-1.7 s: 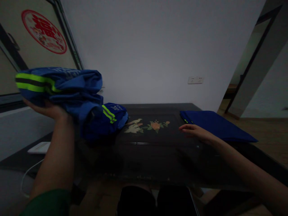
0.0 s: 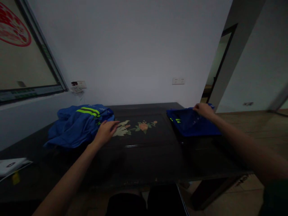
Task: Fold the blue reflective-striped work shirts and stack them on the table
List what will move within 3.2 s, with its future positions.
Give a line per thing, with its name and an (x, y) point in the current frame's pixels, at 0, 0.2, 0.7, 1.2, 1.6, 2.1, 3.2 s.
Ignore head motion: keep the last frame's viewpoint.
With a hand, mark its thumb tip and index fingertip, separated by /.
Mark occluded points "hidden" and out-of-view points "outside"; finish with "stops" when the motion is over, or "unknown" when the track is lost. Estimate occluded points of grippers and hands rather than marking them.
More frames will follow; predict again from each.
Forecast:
blue reflective-striped work shirt: (191, 119) (184, 108) (165, 146) (159, 163) (158, 166) (152, 112) (184, 153)
left hand: (117, 127)/(119, 123) (151, 141)/(155, 135) (149, 145)/(150, 132) (139, 148)/(147, 147) (147, 164)/(154, 154) (116, 89)/(119, 91) (146, 123)/(150, 119)
right hand: (194, 109)/(194, 110) (186, 92)/(186, 94) (176, 99)/(178, 102) (172, 128)/(171, 119) (174, 130)/(180, 133) (196, 54)/(200, 66) (153, 86)/(156, 89)

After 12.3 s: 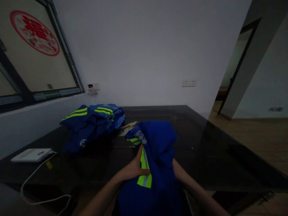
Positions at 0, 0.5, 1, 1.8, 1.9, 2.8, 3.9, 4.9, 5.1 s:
blue reflective-striped work shirt: (154, 159) hidden hidden (94, 117) stops

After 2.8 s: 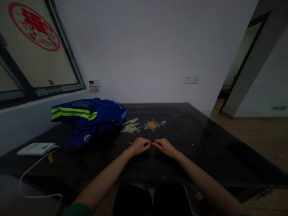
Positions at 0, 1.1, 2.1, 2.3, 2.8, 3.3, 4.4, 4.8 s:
left hand: (149, 144)/(146, 149) (150, 145)/(148, 149) (151, 145)/(148, 149) (150, 145)/(148, 149) (150, 145)/(147, 149) (150, 145)/(147, 149) (84, 123)/(76, 119) (83, 118)/(81, 115)

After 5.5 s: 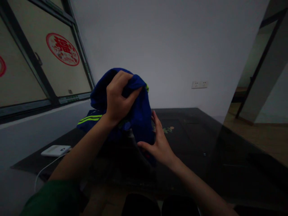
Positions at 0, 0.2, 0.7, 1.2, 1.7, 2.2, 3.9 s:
blue reflective-striped work shirt: (133, 111) (153, 138) (177, 154) (177, 149) (169, 146) (165, 164) (159, 177)
left hand: (140, 87)/(137, 86) (169, 114)/(168, 102) (155, 185)/(155, 163) (139, 133)/(139, 130) (112, 127)/(110, 118) (108, 136)/(107, 137) (131, 144)/(131, 146)
right hand: (139, 141)/(153, 113) (165, 133)/(166, 117) (197, 140)/(204, 130) (202, 138)/(200, 135) unknown

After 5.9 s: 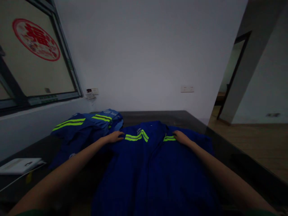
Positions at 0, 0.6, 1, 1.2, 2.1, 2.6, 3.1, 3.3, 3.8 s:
blue reflective-striped work shirt: (154, 165) (155, 181) (154, 193) (155, 191) (152, 180) (155, 186) (155, 184) (151, 185) (153, 183)
right hand: (172, 135)/(171, 132) (177, 158)/(174, 149) (184, 171)/(181, 165) (179, 139)/(177, 139) (176, 131)/(176, 130) (167, 140)/(160, 142) (155, 126)/(155, 126) (149, 133)/(148, 131) (146, 138)/(147, 136)

